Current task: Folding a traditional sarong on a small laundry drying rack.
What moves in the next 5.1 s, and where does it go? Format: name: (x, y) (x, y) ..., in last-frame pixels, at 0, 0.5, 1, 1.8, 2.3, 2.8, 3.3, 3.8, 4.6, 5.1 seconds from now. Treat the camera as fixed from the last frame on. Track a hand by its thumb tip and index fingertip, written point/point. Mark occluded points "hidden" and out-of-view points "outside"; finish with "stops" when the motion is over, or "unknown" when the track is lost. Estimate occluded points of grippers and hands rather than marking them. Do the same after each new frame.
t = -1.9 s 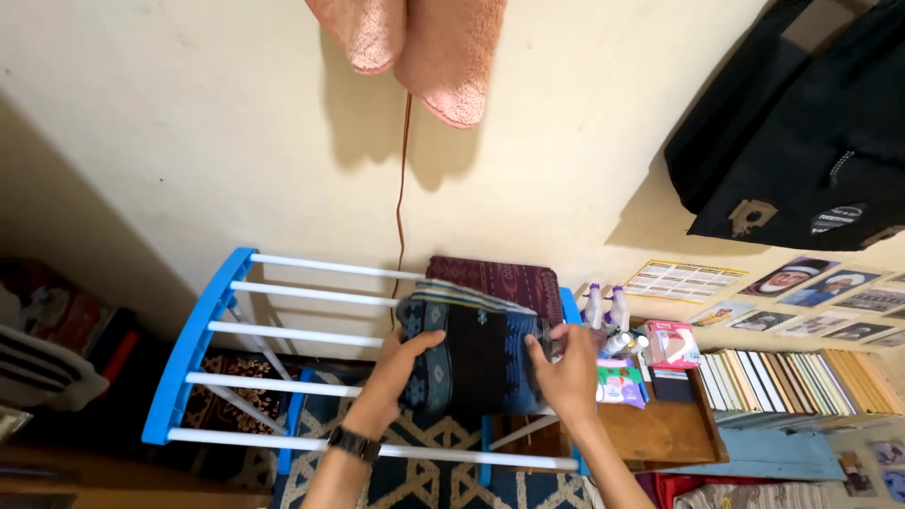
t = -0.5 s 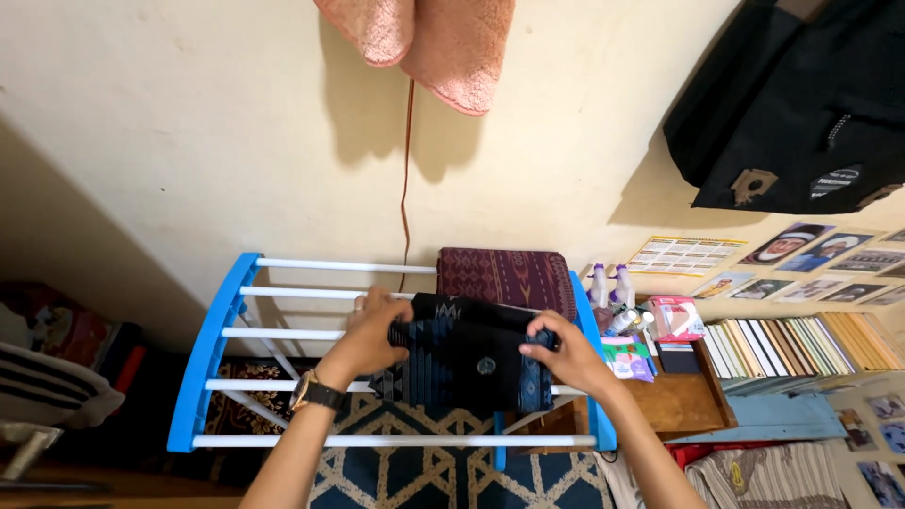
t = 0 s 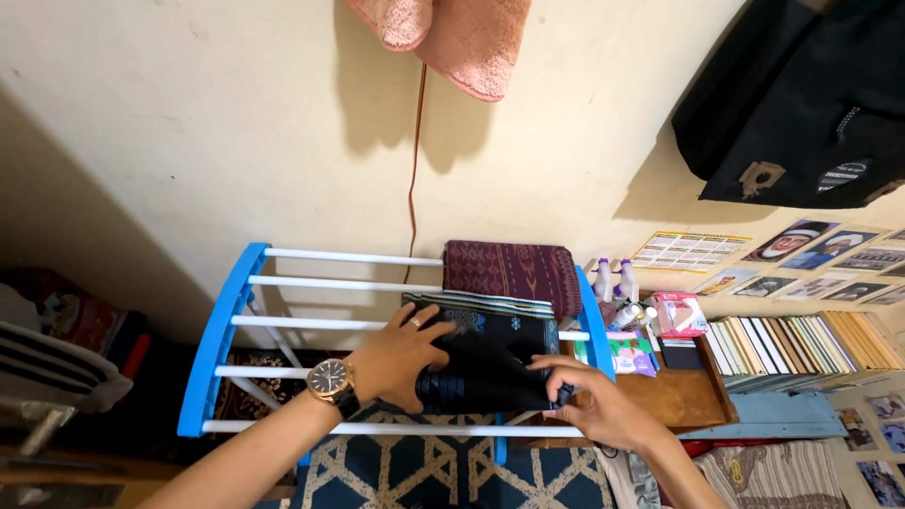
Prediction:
black and blue patterned sarong: (484, 353) (500, 382) (500, 403) (548, 304) (489, 374) (495, 376) (502, 373) (491, 383) (481, 379) (458, 365)
left hand: (412, 409)/(427, 376) (413, 456)/(451, 416) (455, 491)/(490, 459) (454, 369)/(460, 343) (416, 474)/(440, 442) (424, 338)/(413, 345) (443, 422)/(423, 419) (469, 456)/(450, 450) (426, 416)/(403, 425) (387, 382)/(386, 386)
right hand: (553, 413)/(555, 398) (583, 465)/(582, 460) (608, 476)/(615, 474) (683, 340)/(678, 328) (578, 459)/(584, 457) (586, 457)/(572, 428) (458, 303)/(415, 303) (457, 290)/(442, 294) (402, 331)/(384, 330) (409, 281)/(381, 266)

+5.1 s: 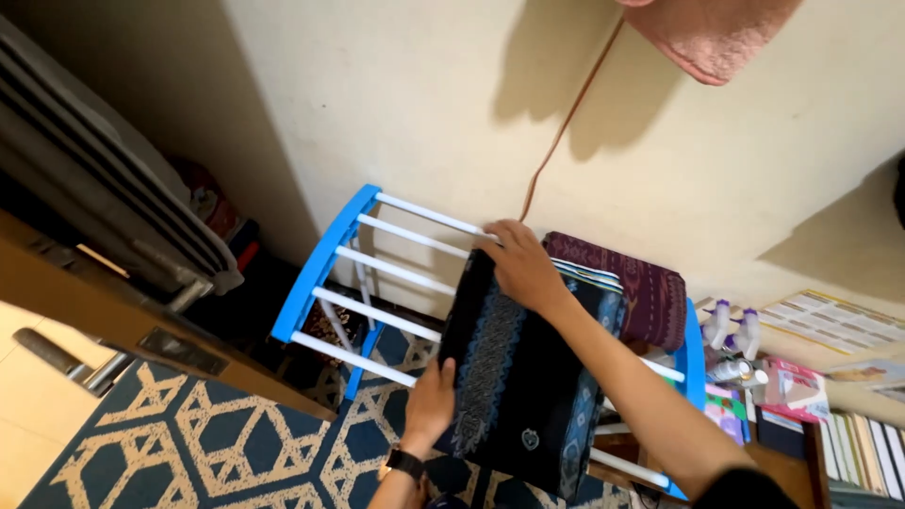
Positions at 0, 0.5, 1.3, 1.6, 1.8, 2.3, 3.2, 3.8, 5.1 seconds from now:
black and blue patterned sarong: (526, 368) (519, 371) (518, 371) (521, 373) (529, 339) (544, 332) (520, 386) (514, 390) (553, 355)
left hand: (450, 360)/(445, 364) (445, 365)/(449, 363) (431, 326)/(490, 320) (440, 335)/(483, 334) (440, 340)/(475, 316) (493, 339)/(477, 322) (413, 423)/(461, 378) (481, 322)/(450, 306) (465, 340)/(493, 324)
right hand: (503, 270)/(482, 247) (607, 432)/(560, 386) (599, 437)/(554, 386) (583, 428)/(559, 383) (594, 390)/(588, 385) (604, 363)/(600, 386) outside/(582, 486) (598, 376)/(619, 355) (621, 377)/(624, 337)

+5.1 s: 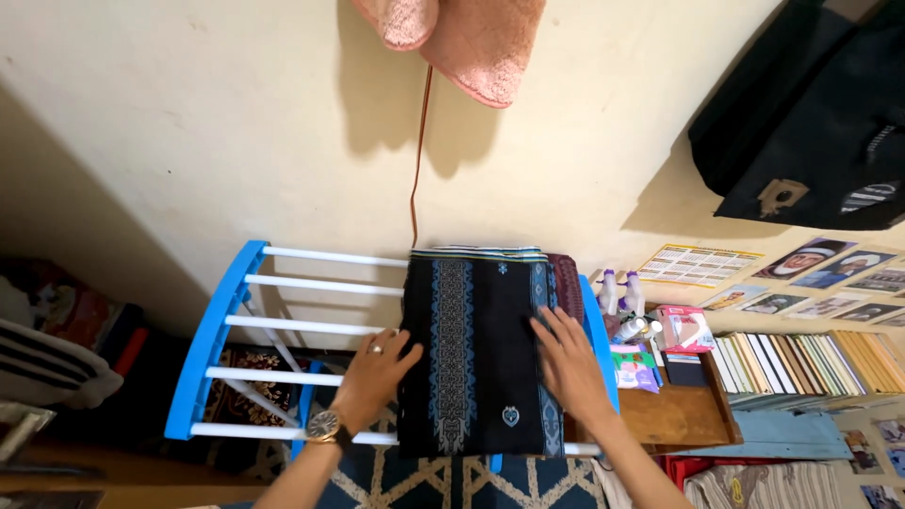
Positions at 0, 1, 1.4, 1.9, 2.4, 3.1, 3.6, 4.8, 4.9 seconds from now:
black and blue patterned sarong: (478, 353) (476, 346) (485, 334) (487, 300) (487, 292) (478, 331) (482, 342) (505, 354) (507, 345)
left hand: (393, 365)/(415, 341) (398, 353)/(437, 335) (383, 354)/(433, 325) (420, 343)/(412, 301) (434, 308)/(415, 326) (430, 354)/(411, 331) (413, 408)/(436, 365) (431, 275)/(404, 251) (459, 304)/(412, 255)
right hand: (541, 354)/(534, 317) (565, 369)/(521, 345) (557, 367)/(536, 337) (551, 324)/(558, 318) (547, 301)/(558, 323) (532, 367)/(545, 333) (563, 411)/(556, 393) (590, 267)/(624, 235) (593, 265)/(631, 236)

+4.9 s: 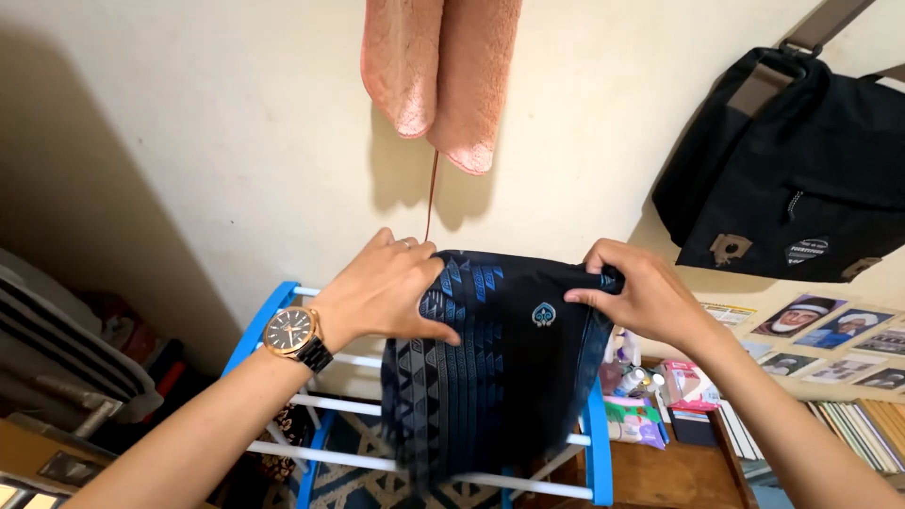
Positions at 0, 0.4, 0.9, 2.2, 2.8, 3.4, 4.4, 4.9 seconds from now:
black and blue patterned sarong: (495, 365) (478, 348) (462, 390) (467, 419) (435, 413) (451, 409) (442, 421) (437, 424)
left hand: (454, 325)/(417, 283) (403, 425)/(411, 418) (404, 488)/(417, 478) (329, 471)/(326, 453) (280, 490)/(291, 428) (341, 353)/(327, 343) (304, 391)/(313, 373) (278, 407)/(289, 401)
right hand: (572, 298)/(603, 274) (569, 448)/(540, 415) (530, 504)/(515, 460) outside (583, 458)/(611, 432) (558, 363)/(594, 343) (617, 387)/(624, 367) (658, 443)/(663, 448)

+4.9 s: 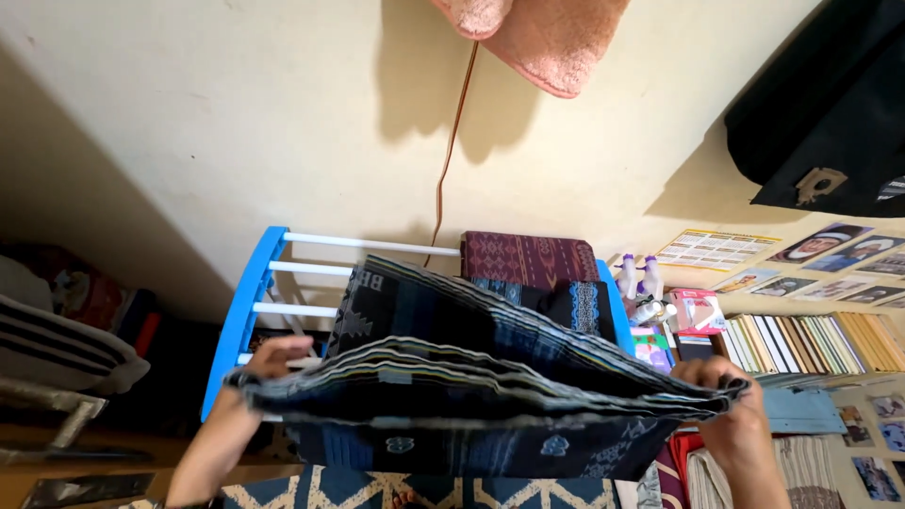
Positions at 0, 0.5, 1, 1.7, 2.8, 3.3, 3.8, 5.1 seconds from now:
black and blue patterned sarong: (478, 385) (484, 376) (488, 380) (477, 436) (639, 417) (520, 361) (503, 426) (507, 391)
left hand: (297, 377)/(308, 369) (373, 303)/(373, 303) (389, 308)/(382, 291) outside outside/(27, 187) outside outside (304, 338)/(316, 334)
right hand: (710, 393)/(710, 396) (648, 330)/(651, 320) (653, 329)/(657, 313) outside/(793, 484) outside unknown

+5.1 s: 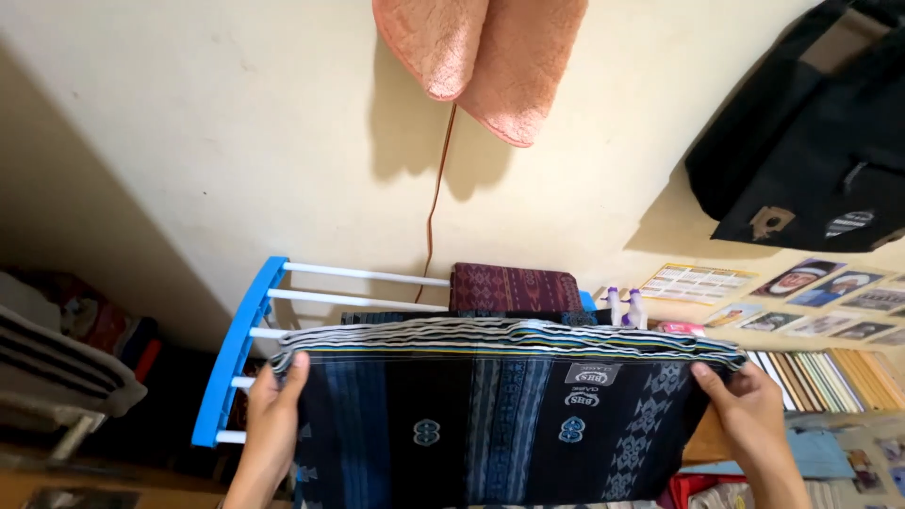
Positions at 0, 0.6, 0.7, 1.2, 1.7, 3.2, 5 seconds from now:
black and blue patterned sarong: (495, 417) outside outside (866, 431) outside outside outside

